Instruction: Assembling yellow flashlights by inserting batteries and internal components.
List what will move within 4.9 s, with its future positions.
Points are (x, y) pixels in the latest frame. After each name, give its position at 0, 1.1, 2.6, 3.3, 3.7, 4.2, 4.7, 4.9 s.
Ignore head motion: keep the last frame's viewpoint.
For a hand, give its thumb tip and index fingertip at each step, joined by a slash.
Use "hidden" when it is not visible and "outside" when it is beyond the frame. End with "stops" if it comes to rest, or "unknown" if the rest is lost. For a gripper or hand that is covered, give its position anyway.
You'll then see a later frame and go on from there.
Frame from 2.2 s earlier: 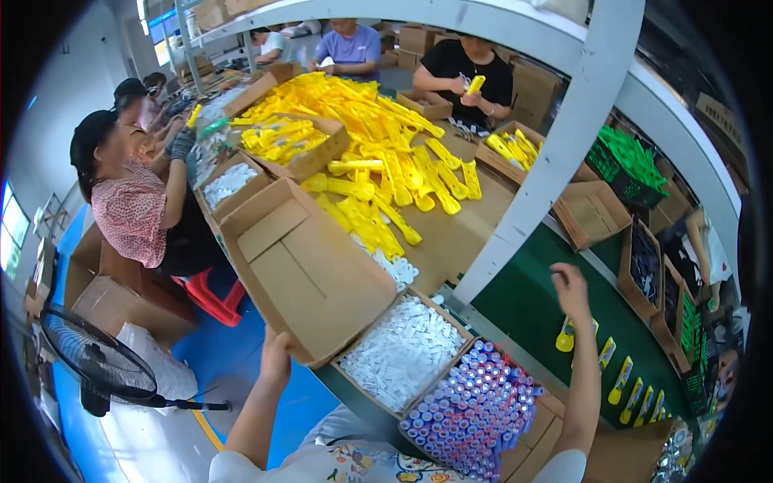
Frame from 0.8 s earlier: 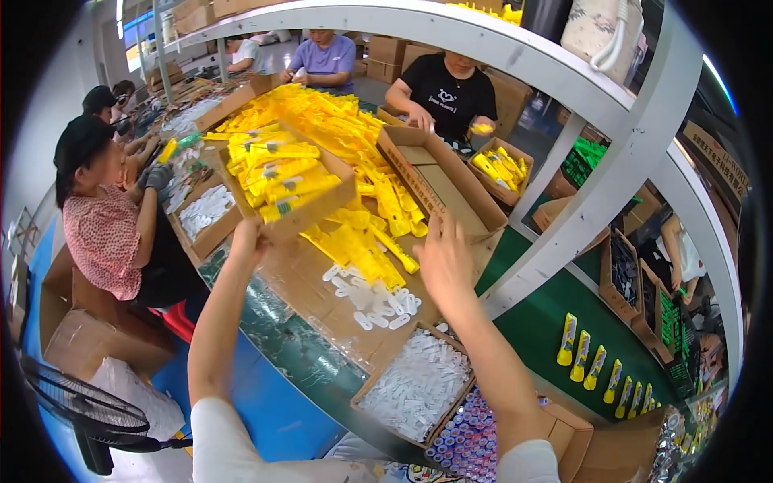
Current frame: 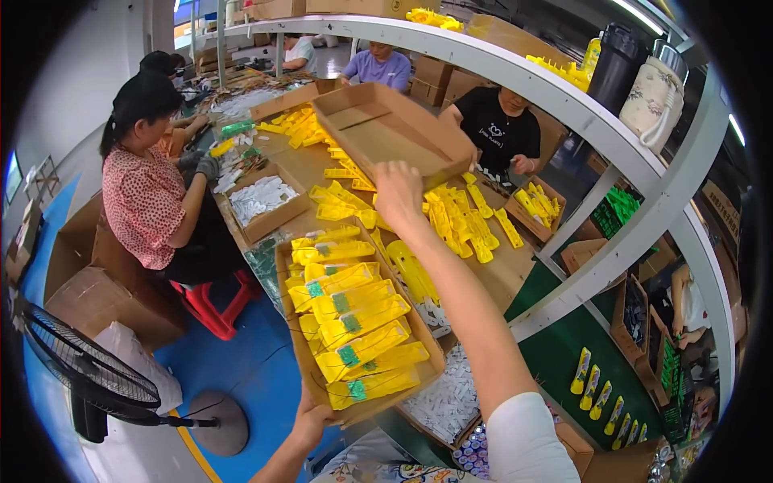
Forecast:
empty cardboard tray: (393, 135) (345, 158) stops
cardboard tray of yellow housings: (353, 320) (319, 302) (369, 314) stops
yellow flashlight housing: hidden hidden (488, 428) (495, 448) (484, 431) (424, 413) (454, 427) (466, 427)
purple battery: hidden hidden hidden (493, 456) (481, 431) (421, 402) (452, 418) (458, 423)
left hand: (331, 413)/(315, 367) (320, 370)/(305, 338) (468, 438)/(475, 417) (478, 457)/(487, 443) (467, 450)/(475, 430) (415, 419)/(419, 411) (450, 435)/(446, 428) (457, 439)/(450, 428)
right hand: (383, 185)/(384, 172) (474, 467)/(470, 461) (491, 450)/(502, 443) (502, 454)/(498, 451) (484, 436)/(485, 438) (457, 402)/(457, 392) (473, 398)/(487, 404) (483, 403)/(496, 415)

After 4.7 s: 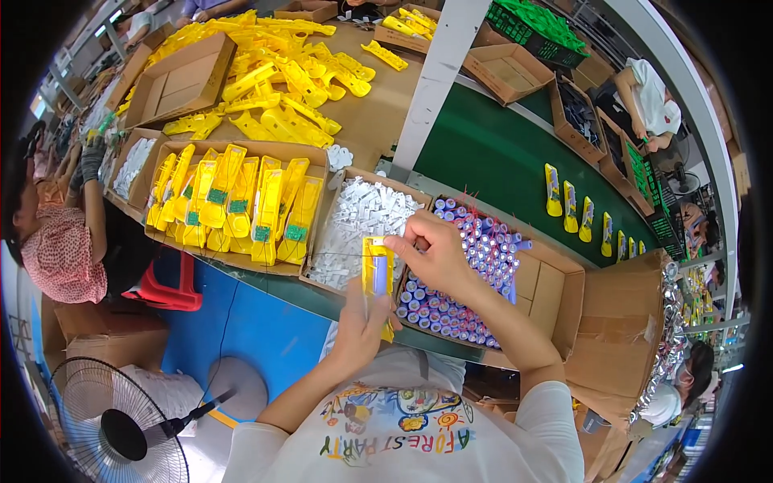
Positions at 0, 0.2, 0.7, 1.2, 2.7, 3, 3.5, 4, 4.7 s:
yellow flashlight housing: (378, 285) (390, 278) (462, 241) (538, 184) stops
yellow flashlight housing: hidden hidden hidden (234, 194) (436, 290) (406, 282) (399, 326) (326, 277) (327, 271)
purple battery: (379, 274) (391, 277) (472, 230) hidden (540, 180) stops
purple battery: hidden hidden hidden hidden (451, 265) (412, 249) (412, 326) (317, 259) (316, 256)
left hand: (384, 296)/(380, 289) (395, 297)/(386, 287) (395, 279)/(394, 257) (263, 215)/(251, 207) (447, 304)/(453, 278) (413, 302)/(416, 262) (409, 343)/(384, 309) (323, 274)/(327, 258) (331, 265)/(325, 245)
right hand: (388, 241)/(411, 244) (402, 243)/(429, 253) (486, 192)/(480, 185) (473, 175)/(470, 159) (467, 305)/(458, 283) (425, 302)/(410, 273) (394, 293)/(404, 307) (371, 226)/(362, 223) (388, 239)/(383, 233)

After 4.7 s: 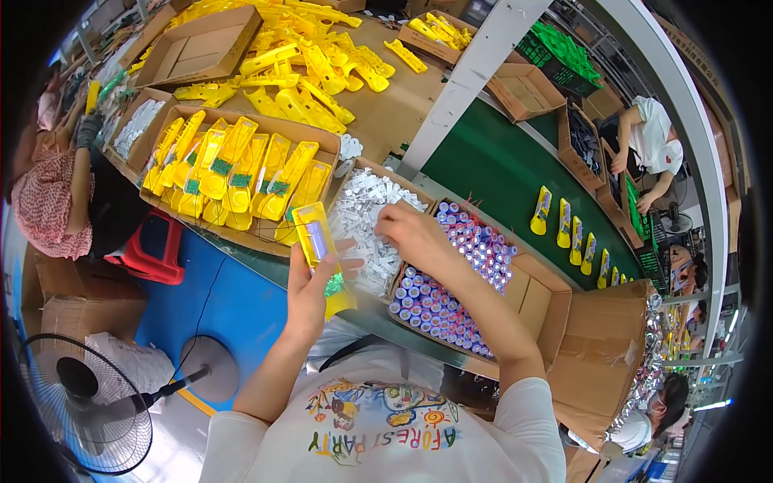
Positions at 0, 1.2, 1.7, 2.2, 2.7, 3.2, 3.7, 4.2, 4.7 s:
yellow flashlight housing: (322, 258) (532, 187) (541, 204) stops
yellow flashlight housing: hidden hidden (337, 191) (376, 249) (428, 263) (429, 279) (423, 299) (417, 286) (342, 272)
purple battery: (316, 242) (539, 179) (537, 195) stops
purple battery: hidden hidden hidden hidden hidden hidden (499, 301) (423, 287) (336, 256)
left hand: (330, 253)/(325, 232) (286, 191)/(282, 172) (338, 196)/(337, 181) (380, 269)/(390, 231) (418, 277)/(420, 248) (424, 300)/(432, 275) (423, 321)/(434, 291) (425, 316)/(416, 271) (342, 271)/(340, 258)
right hand: (387, 235)/(382, 229) (545, 161)/(542, 158) (423, 230)/(418, 216) (412, 267)/(409, 264) (428, 278)/(439, 278) (491, 303)/(496, 301) (494, 308)/(497, 297) (421, 292)/(429, 287) (383, 262)/(376, 254)

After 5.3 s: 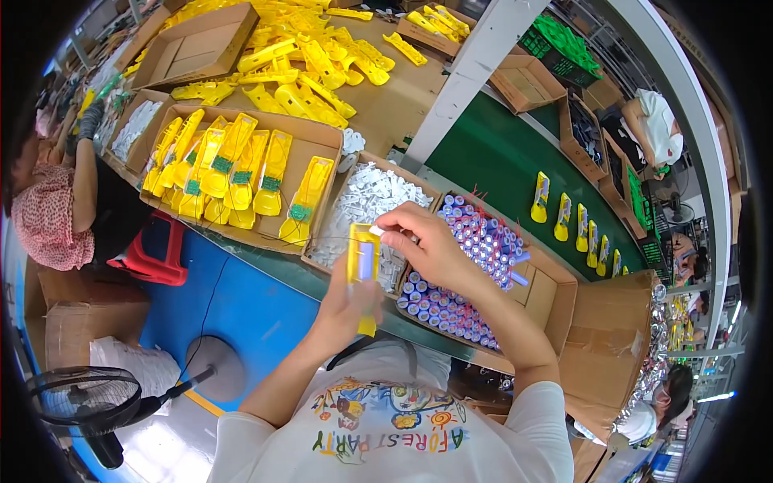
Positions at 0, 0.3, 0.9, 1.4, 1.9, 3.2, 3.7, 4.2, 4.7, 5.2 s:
yellow flashlight housing: (364, 278) (386, 270) (526, 165) (552, 197) stops
yellow flashlight housing: (306, 200) (306, 200) (306, 200) (365, 228) (402, 263) (337, 264) (357, 280) (382, 282) (391, 283) (410, 275)
purple battery: (365, 262) (388, 265) (535, 158) (547, 189) stops
purple battery: hidden hidden hidden hidden hidden (336, 244) (359, 263) (387, 268) (394, 269) (417, 269)
small white plastic piece: hidden hidden hidden hidden hidden hidden hidden (391, 235) (387, 234) (410, 232)
left hand: (366, 279)/(366, 255) (386, 285)/(383, 250) (313, 209)/(306, 172) (378, 231)/(373, 206) (411, 276)/(411, 244) (342, 270)/(338, 250) (361, 287)/(363, 267) (391, 291)/(385, 265) (394, 294)/(391, 265) (412, 292)/(406, 263)
right hand: (386, 238)/(380, 226) (401, 241)/(396, 203) (545, 148)/(539, 142) (414, 273)/(398, 266) (446, 294)/(449, 283) (386, 228)/(383, 221) (395, 220)/(395, 215) (400, 238)/(410, 244) (401, 231)/(418, 228) (410, 275)/(416, 278)

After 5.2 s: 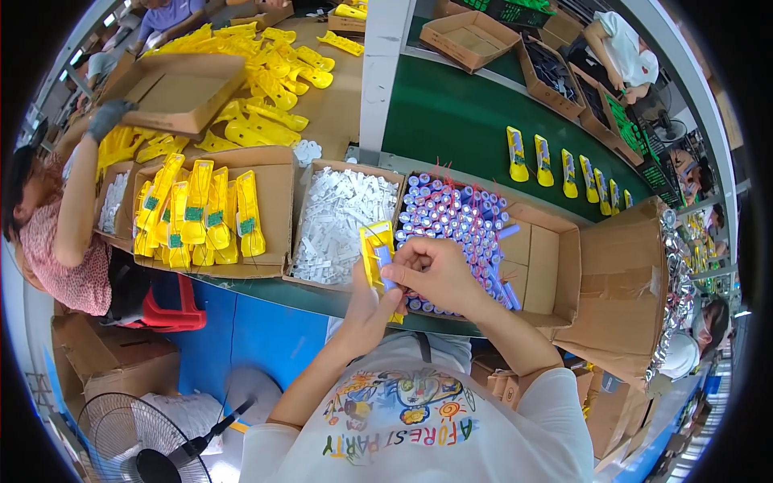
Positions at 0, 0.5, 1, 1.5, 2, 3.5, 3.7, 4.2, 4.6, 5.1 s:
yellow flashlight housing: (383, 270) (386, 280) (490, 129) (510, 143) stops
yellow flashlight housing: (249, 214) (249, 214) (249, 214) (305, 224) (366, 261) (412, 262) (385, 268) (393, 297) (383, 307) (347, 259)
purple battery: (385, 264) (382, 257) (497, 117) (510, 136) stops
purple battery: hidden hidden hidden hidden hidden (421, 268) (387, 256) (397, 295) (387, 305) (349, 242)
left hand: (394, 286)/(384, 258) (385, 279)/(390, 263) (265, 233)/(252, 219) (312, 229)/(308, 214) (370, 272)/(369, 238) (427, 294)/(408, 246) (403, 285)/(390, 257) (394, 316)/(400, 289) (384, 324)/(381, 292) (357, 260)/(351, 238)
right hand: (386, 270)/(395, 271) (378, 255)/(393, 242) (496, 110)/(493, 110) (398, 221)/(382, 203) (409, 288)/(393, 296) (422, 281)/(440, 272) (387, 275)/(409, 268) (399, 231)/(395, 244) (362, 239)/(369, 248) (373, 211)/(371, 202)

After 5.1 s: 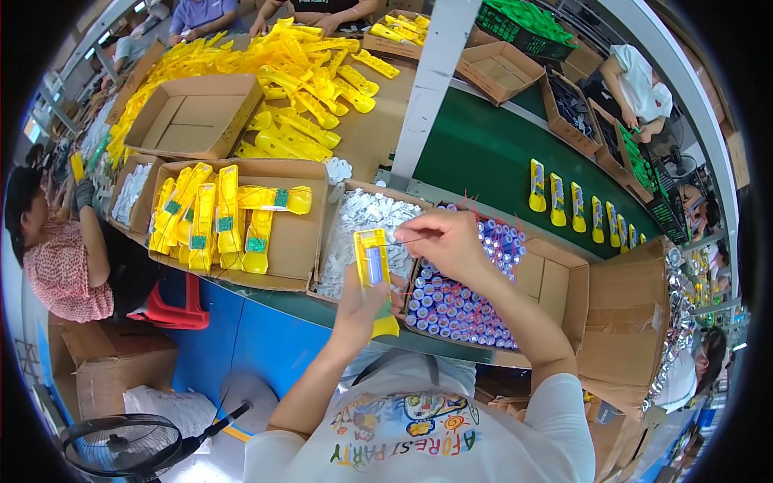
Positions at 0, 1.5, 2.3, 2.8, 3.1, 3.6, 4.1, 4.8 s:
yellow flashlight housing: (376, 281) (519, 183) (540, 183) stops
yellow flashlight housing: (274, 198) (286, 190) (429, 275) (448, 293) (449, 302) (458, 300) (370, 281) (388, 296)
purple battery: (374, 264) hidden (542, 177) stops
purple battery: hidden hidden hidden hidden hidden (507, 281) (361, 266) (386, 277)
left hand: (383, 282)/(378, 261) (267, 195)/(278, 193) (435, 306)/(418, 264) (442, 318)/(442, 289) (448, 322)/(449, 293) (454, 321)/(454, 287) (382, 292)/(372, 266) (392, 292)/(391, 275)
right hand: (402, 237)/(401, 228) (515, 150)/(513, 137) (432, 295)/(441, 287) (508, 278)/(505, 275) (510, 273)/(514, 267) (514, 291)/(505, 291) (395, 266)/(401, 256) (394, 245)/(403, 236)

